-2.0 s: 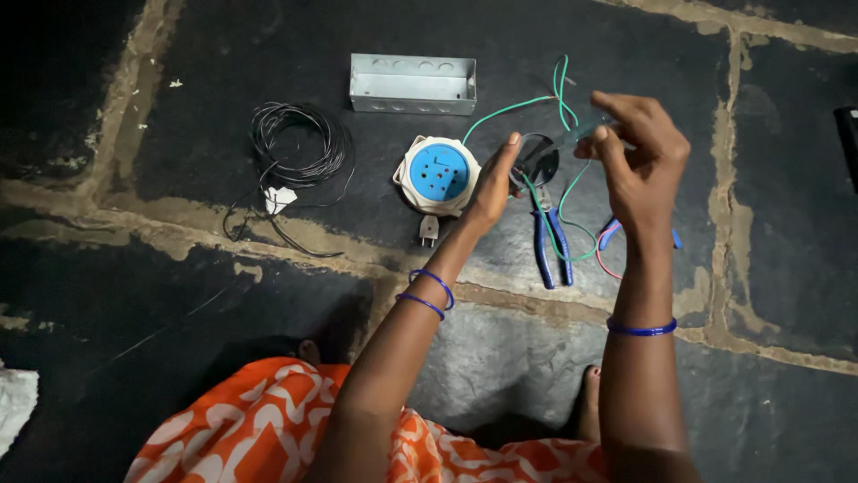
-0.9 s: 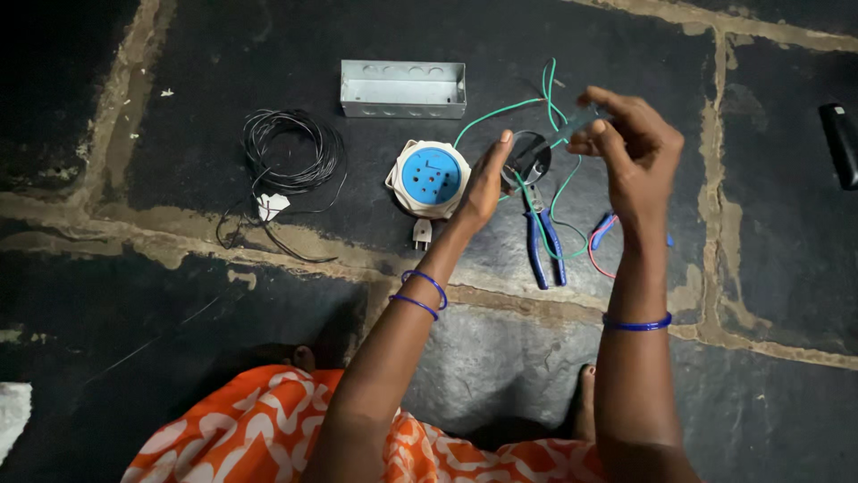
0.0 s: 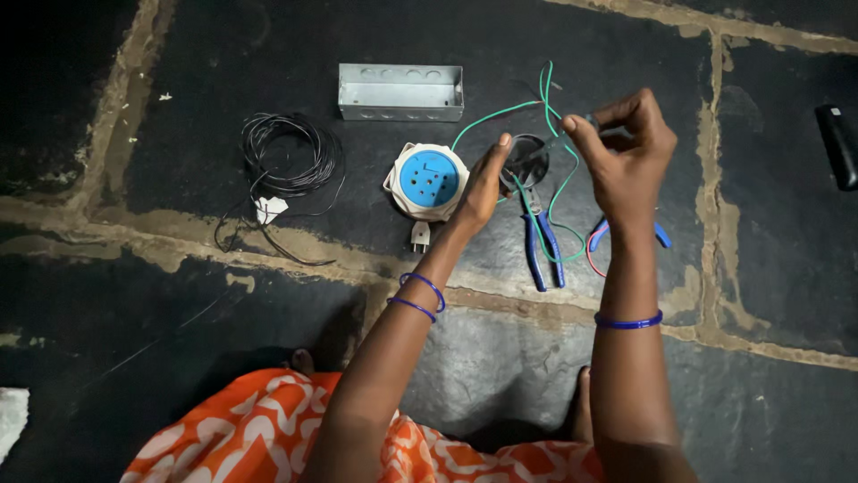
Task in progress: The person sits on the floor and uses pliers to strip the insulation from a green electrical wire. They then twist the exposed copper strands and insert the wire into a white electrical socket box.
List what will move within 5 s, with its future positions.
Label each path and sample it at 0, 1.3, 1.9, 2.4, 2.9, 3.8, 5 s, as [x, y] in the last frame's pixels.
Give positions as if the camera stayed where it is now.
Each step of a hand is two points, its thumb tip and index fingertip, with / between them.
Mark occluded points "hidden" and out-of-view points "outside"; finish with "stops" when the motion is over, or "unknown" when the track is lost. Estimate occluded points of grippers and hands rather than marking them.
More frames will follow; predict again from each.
gray bulb holder: [526, 160] [521, 157] [520, 154] [520, 153] [519, 149] [506, 141] [499, 126]
green electrical wire: [551, 211] [550, 211] [551, 210] [550, 208] [550, 205] [549, 205] [512, 198]
tester screwdriver: [568, 131] [561, 135] [562, 137] [562, 133] [561, 122] [574, 111] [554, 126]
left hand: [501, 140]/[516, 145] [497, 137]/[518, 151] [495, 135]/[512, 153] [498, 131]/[518, 147] [493, 131]/[507, 130] [487, 114]/[499, 124] [486, 84]/[461, 137]
right hand: [571, 114]/[601, 123] [575, 109]/[599, 118] [582, 115]/[584, 87] [592, 103]/[583, 92] [587, 114]/[585, 91] [573, 104]/[583, 92] [578, 115]/[585, 114]

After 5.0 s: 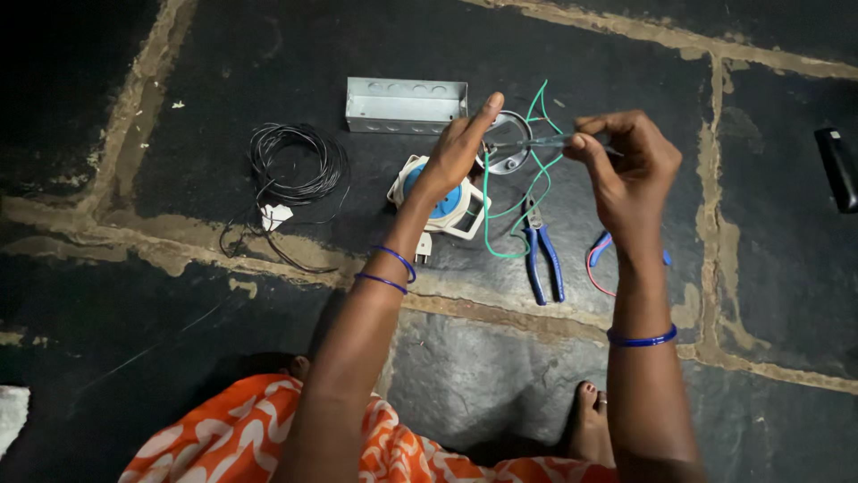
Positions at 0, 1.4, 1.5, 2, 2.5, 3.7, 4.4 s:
gray bulb holder: [504, 142] [509, 142] [509, 143] [511, 142] [512, 141] [513, 139] [549, 95]
green electrical wire: [516, 211] [510, 212] [510, 211] [512, 211] [512, 212] [513, 210] [558, 149]
tester screwdriver: [556, 141] [535, 149] [535, 150] [537, 150] [535, 150] [536, 145] hidden
left hand: [492, 102]/[468, 151] [504, 96]/[479, 145] [504, 98]/[481, 145] [504, 95]/[477, 147] [506, 94]/[486, 146] [511, 92]/[485, 141] [535, 56]/[539, 71]
right hand: [579, 131]/[586, 130] [545, 156]/[546, 146] [544, 155]/[544, 145] [548, 154]/[549, 147] [541, 157]/[545, 147] [551, 142]/[558, 145] [525, 148]/[554, 118]

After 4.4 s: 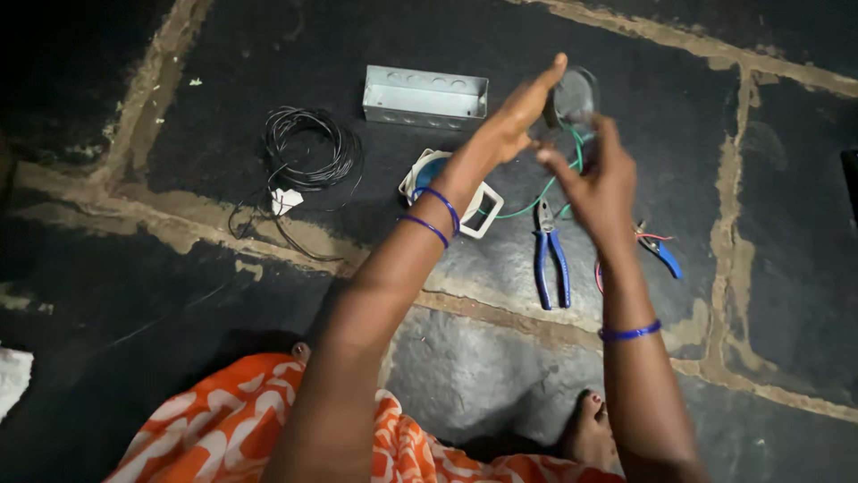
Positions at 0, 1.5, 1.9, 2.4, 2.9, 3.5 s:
gray bulb holder: [571, 99] [594, 63] [530, 63] [457, 35] [447, 18] [456, 29]
green electrical wire: [578, 154] [594, 176] [556, 146] [527, 137] [625, 61] [672, 41]
tester screwdriver: hidden [651, 67] [570, 70] [530, 51] [637, 92] [740, 42]
rectangular metal socket box: [425, 98] [442, 47] [458, 48] stops
left hand: [560, 60]/[562, 75] [442, 88]/[444, 82] [456, 106]/[460, 119] [478, 53]/[463, 27] [456, 41]/[444, 2] [463, 52]/[454, 1]
right hand: [545, 151]/[576, 123] [618, 81]/[616, 92] [553, 72]/[550, 80] [506, 74]/[498, 81] [618, 116]/[645, 128] [736, 80]/[748, 54]

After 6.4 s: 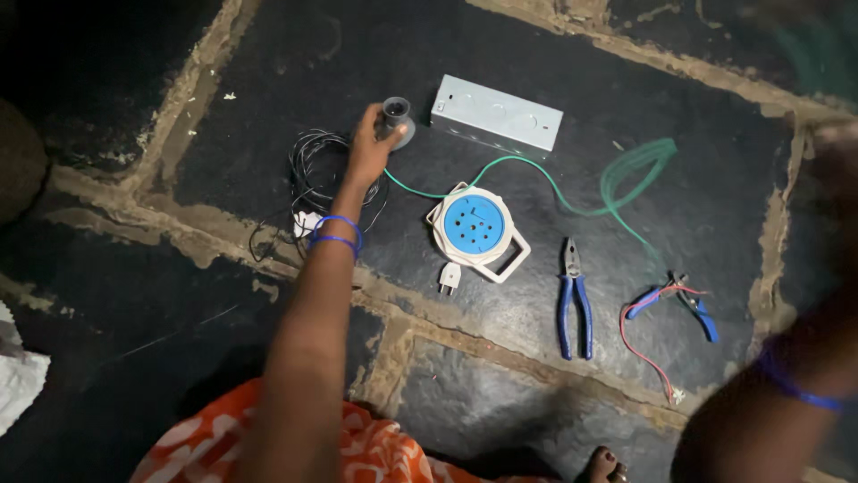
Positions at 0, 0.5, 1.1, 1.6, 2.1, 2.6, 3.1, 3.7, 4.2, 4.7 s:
gray bulb holder: [394, 122] [389, 101] [415, 92] stops
green electrical wire: [563, 201] [540, 193] [586, 208] [546, 232] [553, 218] [549, 236] [546, 236] [485, 183] [455, 167] [452, 166]
tester screwdriver: hidden hidden hidden [746, 146] [709, 209] [697, 223] [684, 213] outside [846, 196] [719, 205]
rectangular metal socket box: [496, 117] [496, 117] [519, 105] [552, 55] [494, 55] [529, 58] [538, 57] [590, 156] [566, 161] [569, 166]
left hand: [405, 129]/[388, 105] [393, 113]/[367, 85] [507, 138]/[519, 79] [544, 48]/[512, 46] [500, 11]/[460, 14] [522, 5]/outside outside [593, 133]/[562, 134] [567, 143]/[537, 151] [573, 138]/[580, 148]
right hand: [785, 153]/[760, 151] [840, 204]/[844, 222] outside [661, 188]/[663, 184] [662, 208]/[674, 222] [633, 214]/[651, 239] [630, 209]/[643, 230] [655, 227]/[652, 229] [623, 220]/[620, 219] [587, 199]/[583, 202]

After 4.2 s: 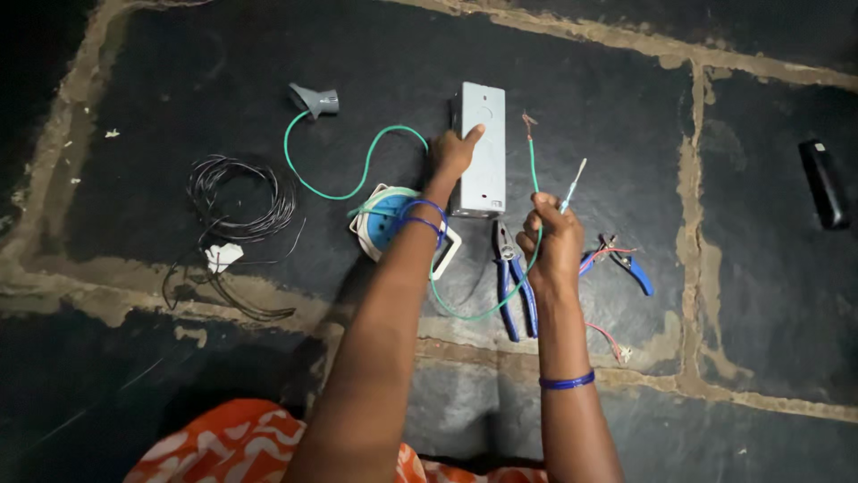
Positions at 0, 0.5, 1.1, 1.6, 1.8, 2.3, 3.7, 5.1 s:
green electrical wire: [369, 174] [371, 172] [351, 179] [326, 154] [318, 150] [287, 141] [280, 152] [281, 156]
tester screwdriver: hidden [531, 202] [537, 243] [547, 278] stops
rectangular metal socket box: [480, 149] [470, 170] stops
large blue-handled pliers: [512, 280] [512, 280] [512, 280] [535, 267] [575, 241] [569, 228] [562, 212] [542, 262]
left hand: [485, 129]/[460, 141] [484, 125]/[495, 133] [456, 130]/[452, 136] [445, 132]/[441, 130] [442, 127]/[442, 132] [452, 143]/[446, 157] [470, 164]/[460, 179] [462, 164]/[467, 157]
right hand: [540, 198]/[538, 198] [506, 183]/[503, 187] [526, 241]/[550, 229] [529, 257]/[531, 255] [553, 233]/[556, 234] [563, 211]/[561, 196] [579, 187]/[571, 191] [570, 249]/[561, 241]

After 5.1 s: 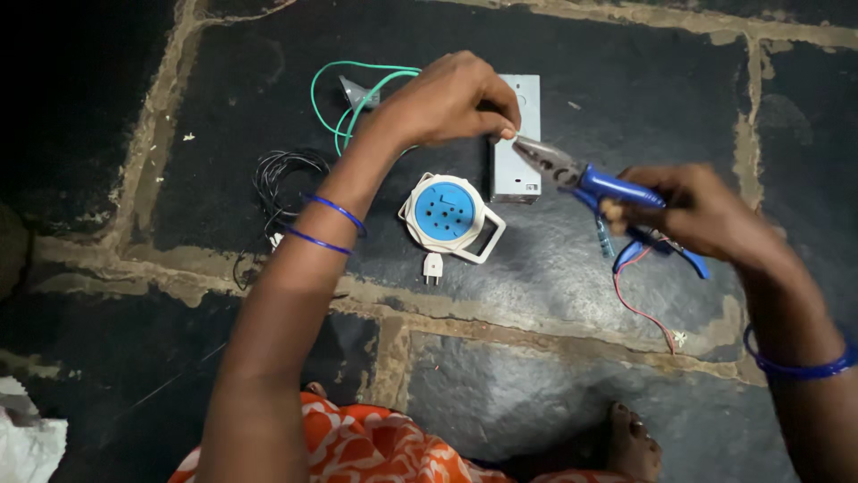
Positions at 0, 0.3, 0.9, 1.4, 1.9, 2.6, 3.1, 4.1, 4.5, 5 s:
green electrical wire: [338, 127] [335, 128] [321, 106] [316, 115] [318, 115] [336, 107] [343, 73] [308, 79] [300, 91] [351, 100]
large blue-handled pliers: [594, 186] [583, 193] [614, 136] [610, 123] [608, 123] [616, 117] [590, 162] [552, 190] [613, 102] [614, 97]
left hand: [510, 130]/[515, 123] [506, 116]/[510, 99] [497, 100]/[492, 112] [507, 104]/[497, 121] [511, 111]/[489, 116] [512, 64]/[503, 87] [511, 43]/[527, 51] outside outside [544, 13]/[526, 16]
right hand: [624, 217]/[614, 210] [606, 232]/[601, 224] [627, 161]/[632, 166] [672, 133]/[648, 137] [656, 124]/[654, 101] [672, 137]/[662, 137] [608, 205]/[596, 198] [547, 239]/[544, 225] [627, 145]/[624, 134] [625, 163]/[629, 132]

